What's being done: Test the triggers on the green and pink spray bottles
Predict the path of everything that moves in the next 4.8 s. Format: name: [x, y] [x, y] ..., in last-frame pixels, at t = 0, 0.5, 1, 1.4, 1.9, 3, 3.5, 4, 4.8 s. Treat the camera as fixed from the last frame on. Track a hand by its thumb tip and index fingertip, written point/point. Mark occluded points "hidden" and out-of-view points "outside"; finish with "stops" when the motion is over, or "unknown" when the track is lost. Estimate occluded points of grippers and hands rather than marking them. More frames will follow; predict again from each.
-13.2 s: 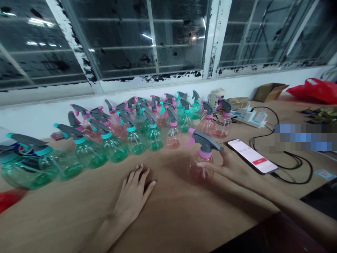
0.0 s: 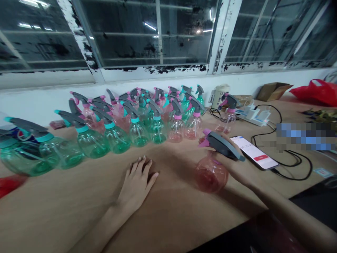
darker pink spray bottle: [214, 166] [197, 160] [187, 156] [183, 153] hidden [180, 147] stops
right hand: [209, 152]/[207, 144] [195, 157]/[191, 153] [184, 158]/[184, 157] [183, 153]/[180, 150] unknown

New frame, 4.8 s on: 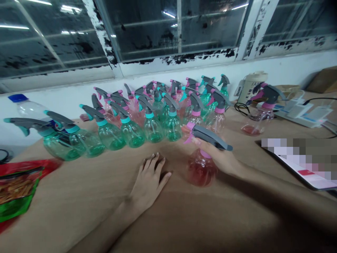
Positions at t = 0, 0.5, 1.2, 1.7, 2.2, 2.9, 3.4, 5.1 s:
darker pink spray bottle: [203, 159] [203, 159] [205, 159] [205, 158] [204, 159] [204, 162] [204, 163] [236, 114]
right hand: [192, 142]/[190, 144] [191, 144]/[184, 135] [192, 142]/[192, 147] [192, 146]/[186, 141] [190, 148]/[190, 145] [189, 151]/[185, 140] [199, 163]/[201, 137] [272, 110]/[273, 111]

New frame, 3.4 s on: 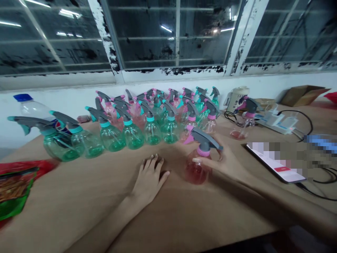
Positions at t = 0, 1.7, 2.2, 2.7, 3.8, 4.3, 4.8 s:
darker pink spray bottle: [200, 159] [225, 121] stops
pink spray bottle: [244, 122] [244, 122] [250, 117] [295, 119] [207, 161] [202, 159] [198, 157]
right hand: [196, 159]/[197, 138] [253, 118]/[254, 119] [245, 109]/[246, 113] [263, 120]/[260, 123] [196, 152]/[193, 141] unknown

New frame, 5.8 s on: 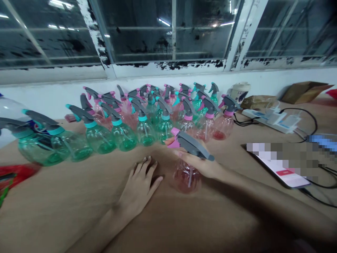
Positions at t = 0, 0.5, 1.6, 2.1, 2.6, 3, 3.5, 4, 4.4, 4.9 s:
right hand: [175, 153]/[167, 145] [173, 154]/[171, 145] [178, 153]/[182, 149] [178, 155]/[183, 151] [177, 159]/[186, 156] [178, 156]/[178, 143] [178, 155]/[180, 145] [178, 153]/[182, 154] [177, 154]/[180, 153] [178, 155]/[178, 143]

